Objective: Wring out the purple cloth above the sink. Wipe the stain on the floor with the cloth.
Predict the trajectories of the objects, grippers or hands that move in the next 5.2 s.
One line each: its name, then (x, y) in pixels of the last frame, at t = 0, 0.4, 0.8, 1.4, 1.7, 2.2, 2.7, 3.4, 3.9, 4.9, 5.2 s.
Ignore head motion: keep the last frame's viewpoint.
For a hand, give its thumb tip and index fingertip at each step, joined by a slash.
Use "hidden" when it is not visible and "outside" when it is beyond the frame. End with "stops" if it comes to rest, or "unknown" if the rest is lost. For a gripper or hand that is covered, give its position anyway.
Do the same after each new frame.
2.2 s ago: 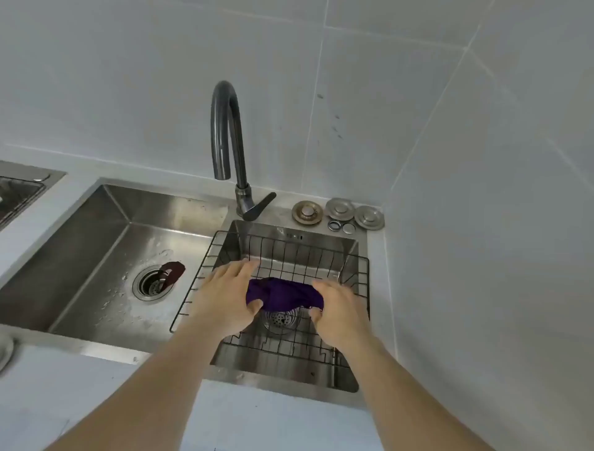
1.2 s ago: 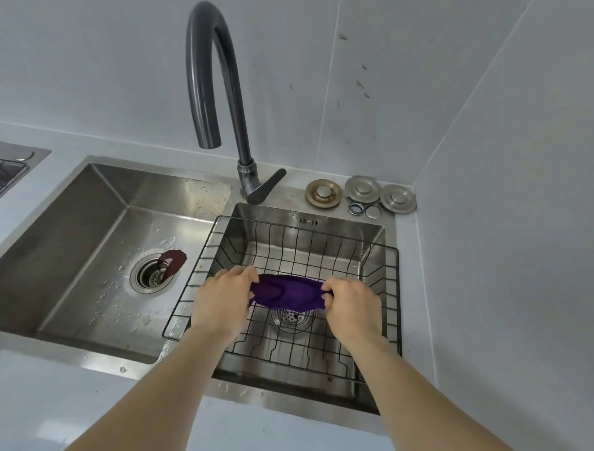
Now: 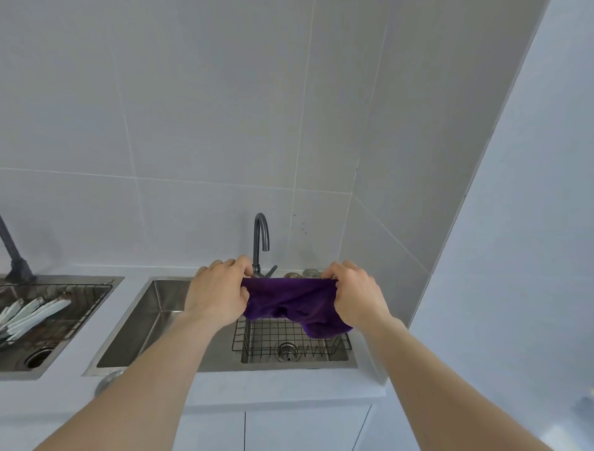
purple cloth: (292, 301) (310, 349) outside outside outside outside outside outside outside outside outside
left hand: (244, 281)/(249, 270) (252, 326)/(257, 318) (298, 433)/(304, 422) outside outside outside outside outside outside outside outside
right hand: (346, 288)/(324, 279) (369, 322)/(349, 318) (426, 414)/(402, 411) outside outside outside outside outside outside outside outside

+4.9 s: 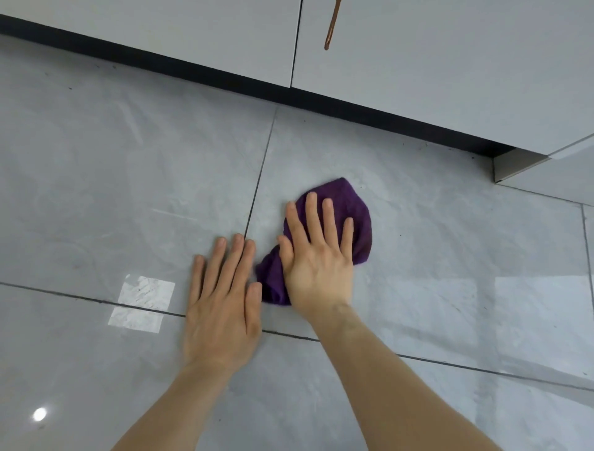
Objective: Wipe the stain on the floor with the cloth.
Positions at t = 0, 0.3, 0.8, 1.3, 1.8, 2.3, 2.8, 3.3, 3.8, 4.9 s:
purple cloth: (318, 237) (321, 235) (370, 284) (290, 214) (301, 224) (392, 268) (328, 321) (425, 346) (368, 366) (345, 393)
left hand: (252, 281)/(247, 244) (252, 281)/(245, 243) (257, 282)/(245, 244) (256, 280)/(242, 242) (261, 284)/(239, 243) (262, 286)/(239, 243) (264, 285)/(239, 242) (267, 287)/(239, 243) (285, 307)/(266, 257) (319, 420)/(329, 368)
right hand: (287, 235)/(297, 206) (291, 235)/(300, 206) (359, 282)/(357, 254) (270, 213)/(276, 182) (269, 234)/(275, 204) (365, 269)/(374, 242) (280, 330)/(310, 290) (387, 345)/(404, 309) (323, 362)/(357, 322) (332, 427)/(340, 371)

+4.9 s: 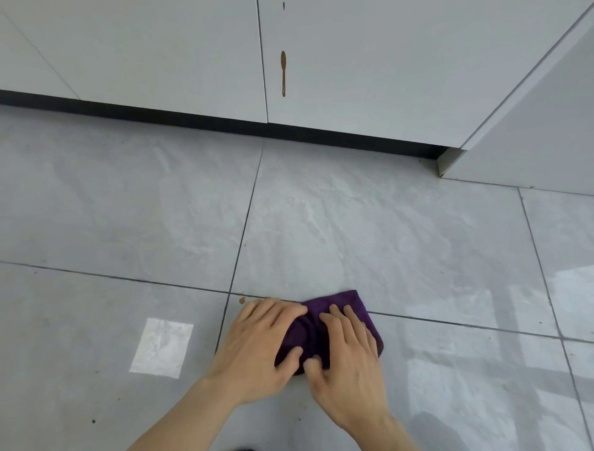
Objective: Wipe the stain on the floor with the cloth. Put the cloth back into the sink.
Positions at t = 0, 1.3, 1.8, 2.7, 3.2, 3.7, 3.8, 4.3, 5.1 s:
purple cloth: (320, 330) (255, 271) (300, 238) (346, 337) (353, 343) (332, 386) (332, 396) (369, 307) hidden
left hand: (299, 347)/(306, 309) (205, 301)/(194, 269) (206, 301)/(194, 269) (221, 298)/(210, 269) (339, 384)/(351, 330) (308, 424)/(327, 379) (318, 409)/(334, 374) (339, 317)/(371, 291) unknown
right hand: (313, 359)/(318, 318) (224, 293)/(232, 261) (271, 243)/(284, 221) (307, 353)/(326, 310) (330, 382)/(354, 328) (347, 419)/(335, 388) (348, 420)/(337, 389) (389, 328)/(382, 294) unknown

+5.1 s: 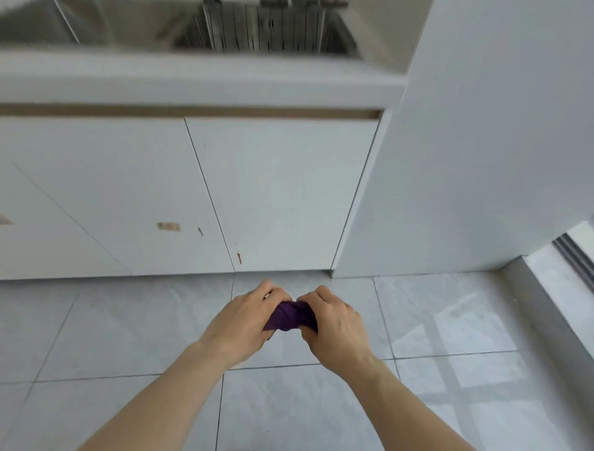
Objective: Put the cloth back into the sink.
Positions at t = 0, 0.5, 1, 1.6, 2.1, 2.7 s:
purple cloth: (291, 316) hidden hidden hidden outside outside

